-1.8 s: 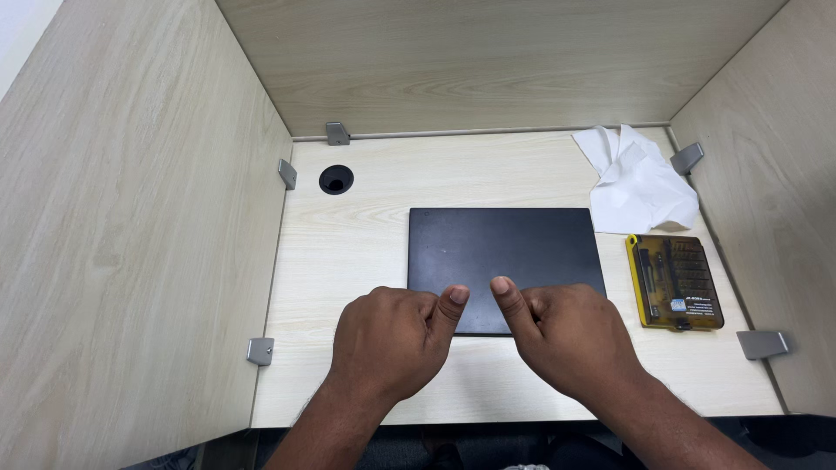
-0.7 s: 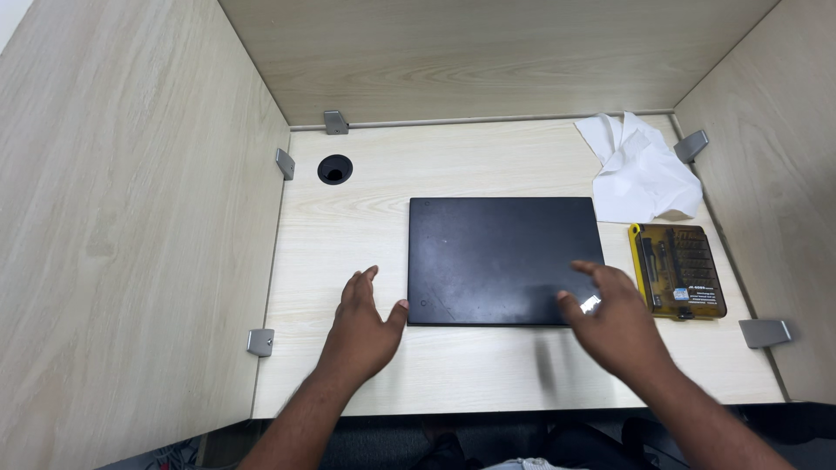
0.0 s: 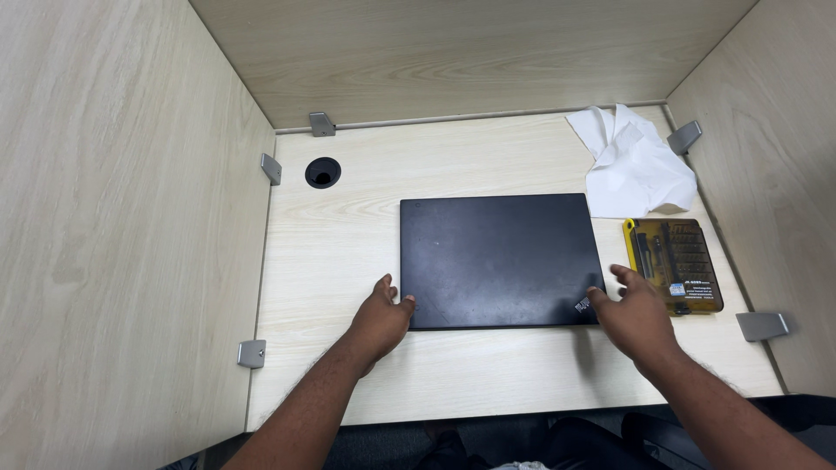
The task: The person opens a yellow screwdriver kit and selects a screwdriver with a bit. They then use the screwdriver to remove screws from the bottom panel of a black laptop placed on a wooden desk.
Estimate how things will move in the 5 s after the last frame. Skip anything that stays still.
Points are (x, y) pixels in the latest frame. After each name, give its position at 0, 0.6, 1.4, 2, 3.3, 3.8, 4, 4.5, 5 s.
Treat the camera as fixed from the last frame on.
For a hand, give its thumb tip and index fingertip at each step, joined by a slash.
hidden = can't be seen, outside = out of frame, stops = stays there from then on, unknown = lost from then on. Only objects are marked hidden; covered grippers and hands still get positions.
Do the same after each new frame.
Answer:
black laptop: (499, 261) (497, 262) (477, 275) (475, 276) (514, 246) (464, 261) (469, 270) (475, 277) (475, 277)
left hand: (408, 300)/(383, 277) (410, 296)/(383, 288) (381, 321)/(365, 308) (376, 308)/(376, 315) (392, 280)/(392, 312) (335, 259)/(365, 269) (352, 266)/(371, 273) (394, 289)/(377, 276) (403, 302)/(377, 292)
right hand: (591, 295)/(617, 269) (590, 318)/(603, 284) (573, 321)/(586, 302) (576, 281)/(584, 306) (558, 257)/(536, 262) (603, 270)/(579, 271) (567, 291)/(560, 292) (560, 310)/(564, 310) (558, 308)/(582, 289)

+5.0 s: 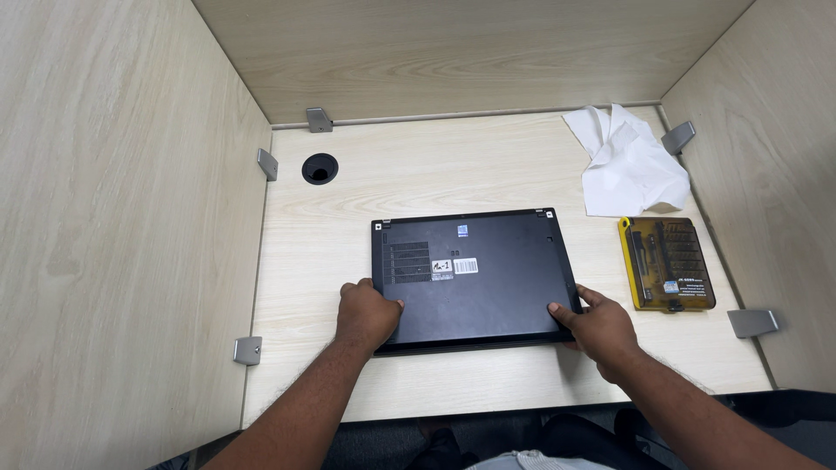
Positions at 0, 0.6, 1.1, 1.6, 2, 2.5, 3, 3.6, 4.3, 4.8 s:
yellow screwdriver kit with translucent lid: (666, 262) (666, 262) (666, 262) (667, 252) (632, 269) (496, 260) (480, 275) (478, 289) (477, 245) (475, 246)
left hand: (398, 304)/(371, 294) (399, 308)/(379, 307) (394, 328)/(357, 301) (386, 330)/(353, 300) (411, 324)/(379, 289) (416, 247)/(480, 242) (395, 256)/(470, 247) (399, 248)/(496, 260) (402, 212)/(482, 201) (402, 220)/(493, 212)
right hand: (553, 310)/(575, 291) (552, 324)/(579, 297) (633, 301)/(703, 271) (636, 293)/(721, 265) (615, 321)/(679, 264) (484, 335)/(533, 240) (465, 355)/(503, 257) (482, 378)/(467, 308) (463, 320)/(543, 226) (453, 314)/(522, 225)

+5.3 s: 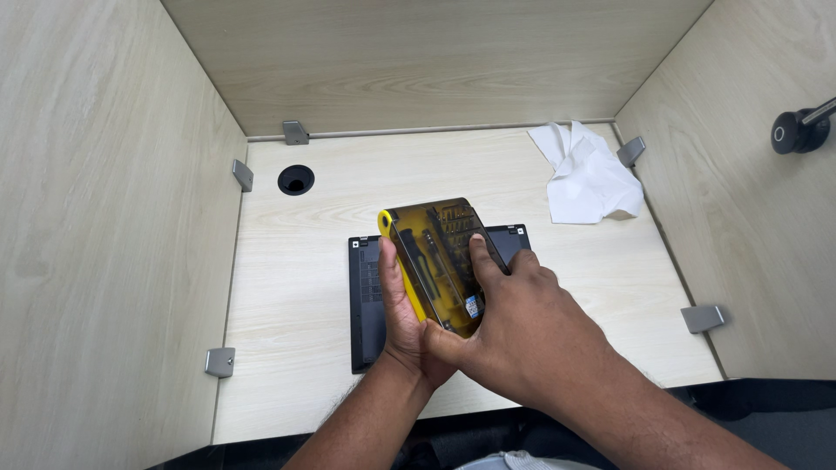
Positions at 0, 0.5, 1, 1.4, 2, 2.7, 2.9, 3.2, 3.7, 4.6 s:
yellow screwdriver kit with translucent lid: (443, 266) (444, 270) (442, 273) (443, 269) (448, 261) (467, 272) (476, 292) (463, 322) (470, 329) (483, 369)
left hand: (377, 245)/(465, 242) (381, 247)/(471, 245) (373, 245)/(467, 236) (372, 234)/(469, 233) (369, 236)/(455, 227) (385, 255)/(430, 246) (407, 245)/(352, 233) (489, 391)/(464, 241) (477, 402)/(468, 271) (477, 447)/(488, 295)
right hand: (423, 330)/(493, 251) (422, 326)/(494, 253) (417, 330)/(486, 246) (465, 355)/(452, 293) (475, 324)/(476, 292) (509, 292)/(494, 295) (519, 297)/(514, 302) (486, 319)/(492, 313) (501, 307)/(493, 314) (538, 344)/(473, 352)

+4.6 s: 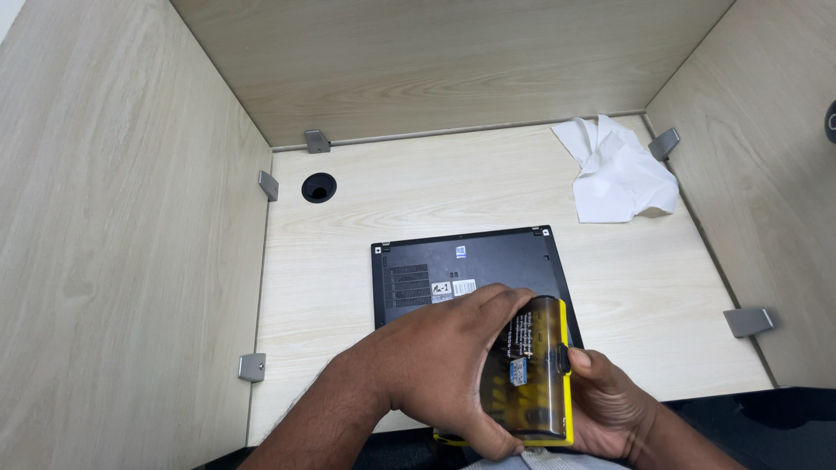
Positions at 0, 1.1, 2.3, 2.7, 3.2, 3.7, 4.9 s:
yellow screwdriver kit with translucent lid: (509, 372) (496, 334) (494, 302) (485, 278) (474, 258) (501, 222) (468, 270)
left hand: (504, 451)/(514, 298) (491, 411)/(498, 265) (471, 358)/(477, 218) (456, 326)/(466, 180) (447, 306)/(462, 135) (372, 209)/(397, 208) (396, 227)/(414, 218)
right hand: (566, 348)/(499, 354) (547, 315)/(492, 315) (557, 246)/(504, 271) (556, 229)/(503, 249) (558, 207)/(498, 223) (597, 186)/(526, 188) (515, 262)/(541, 191)

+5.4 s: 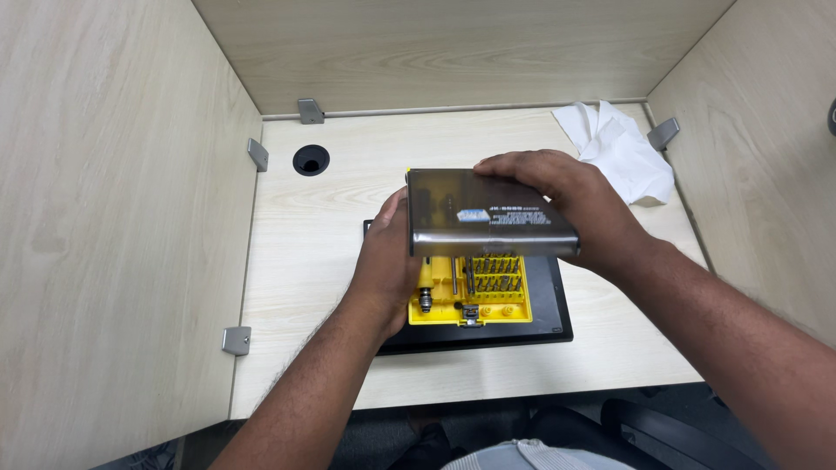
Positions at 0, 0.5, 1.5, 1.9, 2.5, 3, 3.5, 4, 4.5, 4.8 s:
yellow screwdriver kit with translucent lid: (466, 252) (472, 244) (476, 234) (476, 219) (462, 187) (464, 274) (456, 259) (454, 265) (458, 262) (455, 253)
left hand: (410, 196)/(424, 186) (410, 181)/(436, 187) (410, 180)/(440, 181) (406, 166)/(438, 170) (388, 126)/(423, 136) (406, 222)/(428, 236) (405, 214)/(427, 238) (411, 226)/(426, 230) (409, 217)/(429, 219) (400, 209)/(420, 211)
right hand: (494, 229)/(479, 167) (502, 171)/(492, 158) (491, 147)/(501, 144) (494, 153)/(497, 142) (517, 123)/(513, 104) (497, 209)/(486, 208) (493, 184)/(506, 213) (486, 228)/(474, 205) (512, 246)/(483, 204) (506, 212)/(483, 214)

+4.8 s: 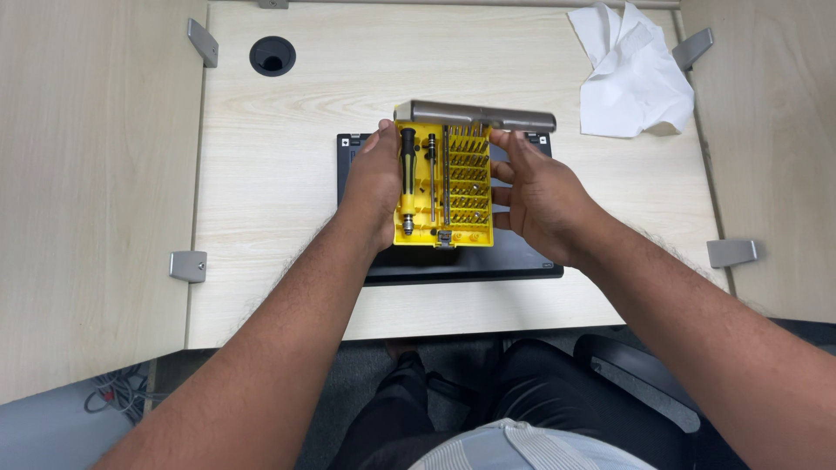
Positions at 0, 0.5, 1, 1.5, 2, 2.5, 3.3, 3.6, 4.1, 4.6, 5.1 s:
left hand: (381, 124)/(406, 128) (410, 161)/(422, 159) (418, 177)/(416, 174) (434, 243)/(393, 203) (407, 238)/(404, 213) (417, 232)/(398, 208) (418, 236)/(397, 212) (417, 235)/(398, 211) (418, 236)/(402, 212) (417, 234)/(407, 209) (419, 240)/(408, 215)
right hand: (511, 136)/(482, 137) (490, 182)/(489, 155) (483, 180)/(483, 174) (493, 179)/(506, 139) (498, 98)/(496, 97) (493, 117)/(493, 107) (488, 161)/(482, 134) (488, 225)/(479, 180) (487, 240)/(481, 200) (501, 191)/(499, 154) (513, 165)/(511, 138)

